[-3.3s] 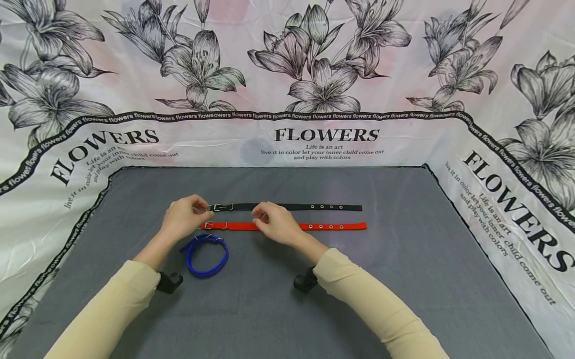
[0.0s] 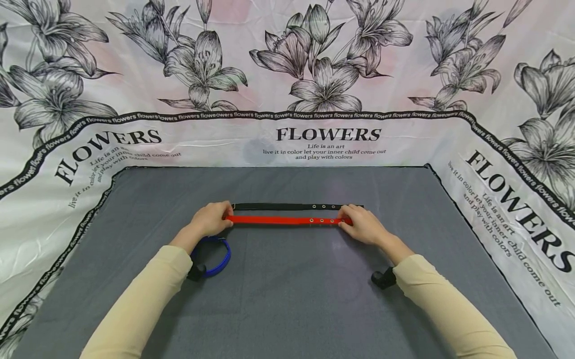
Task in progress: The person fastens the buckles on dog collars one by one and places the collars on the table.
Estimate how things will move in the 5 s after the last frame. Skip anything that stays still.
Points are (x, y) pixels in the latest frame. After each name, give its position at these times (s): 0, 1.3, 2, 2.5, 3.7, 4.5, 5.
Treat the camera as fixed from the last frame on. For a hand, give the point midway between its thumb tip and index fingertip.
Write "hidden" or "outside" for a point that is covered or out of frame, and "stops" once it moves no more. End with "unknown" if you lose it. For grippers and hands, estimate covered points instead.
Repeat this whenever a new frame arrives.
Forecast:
red dog collar: (284, 220) (280, 210) (274, 200) (276, 202) (281, 232) (286, 240) (287, 241)
left hand: (238, 220) (220, 212) (208, 203) (212, 195) (243, 180) (267, 183) (276, 189)
right hand: (342, 221) (352, 208) (353, 200) (350, 192) (324, 188) (305, 196) (297, 200)

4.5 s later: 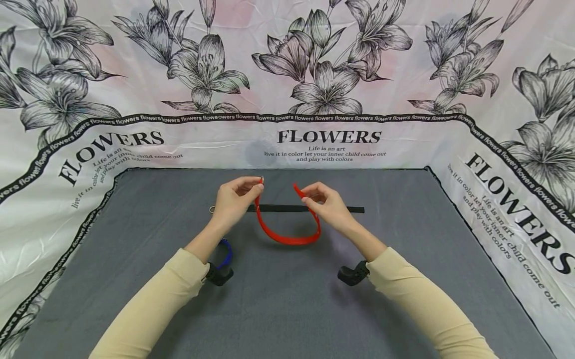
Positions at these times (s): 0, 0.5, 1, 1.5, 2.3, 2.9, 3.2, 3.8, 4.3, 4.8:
left hand: (269, 184) (278, 190) (283, 196) (283, 196) (285, 195) (284, 197) (285, 195) (285, 198) (285, 200) (286, 205)
right hand: (306, 197) (298, 201) (294, 203) stops

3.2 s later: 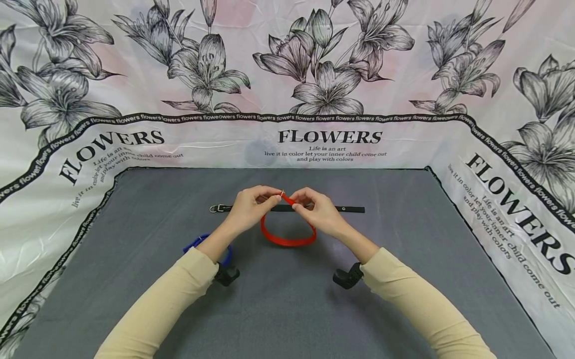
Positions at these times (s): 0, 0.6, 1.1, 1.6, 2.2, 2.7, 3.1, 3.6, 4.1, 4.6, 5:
left hand: (286, 196) (286, 198) (286, 200) (287, 205) (287, 203) (286, 196) (286, 195) (284, 194) (276, 186) (282, 191) (285, 193)

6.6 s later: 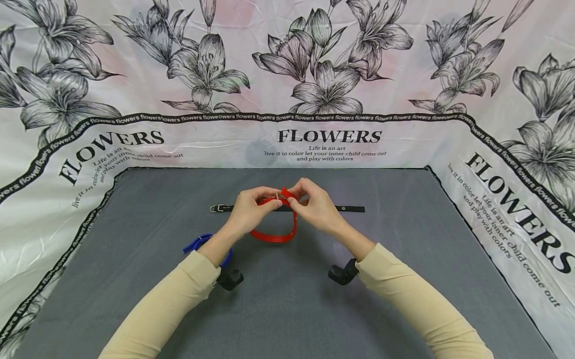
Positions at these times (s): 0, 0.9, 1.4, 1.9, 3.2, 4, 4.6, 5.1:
left hand: (287, 198) (286, 201) (285, 197) (283, 193) (265, 178) (273, 183) (281, 192) (287, 202)

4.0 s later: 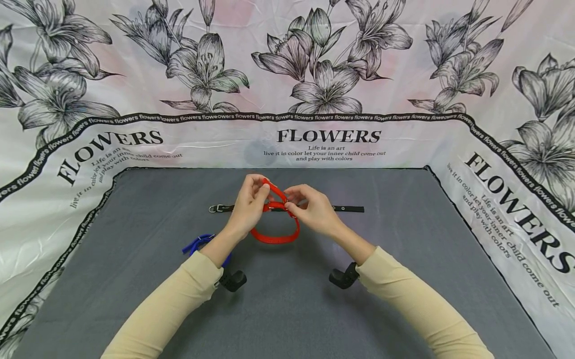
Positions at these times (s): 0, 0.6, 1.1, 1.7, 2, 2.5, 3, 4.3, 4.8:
left hand: (273, 183) (281, 192) (287, 202) stops
right hand: (290, 199) (290, 201) (291, 200) (290, 202) (289, 203) (296, 197) (293, 199) (298, 191) (297, 191)

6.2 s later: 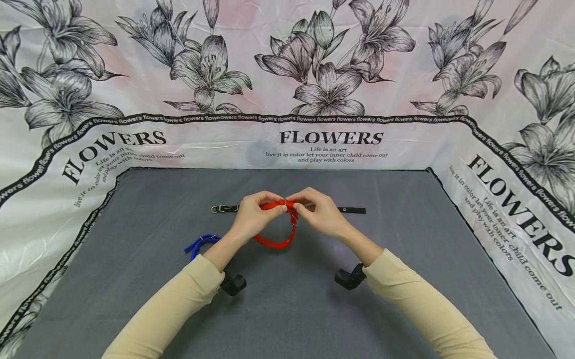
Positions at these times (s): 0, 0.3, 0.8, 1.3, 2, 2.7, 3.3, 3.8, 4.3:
red dog collar: (274, 244) (275, 243) (278, 245) (276, 243) (280, 248) (283, 258) (286, 262) stops
left hand: (290, 204) (290, 203) (292, 204) (286, 199) (280, 200) (275, 217) (276, 224) (277, 224) (270, 217)
right hand: (295, 203) (300, 205) (296, 210) (295, 210) (299, 212) (299, 222) (301, 228) (301, 228) (307, 219)

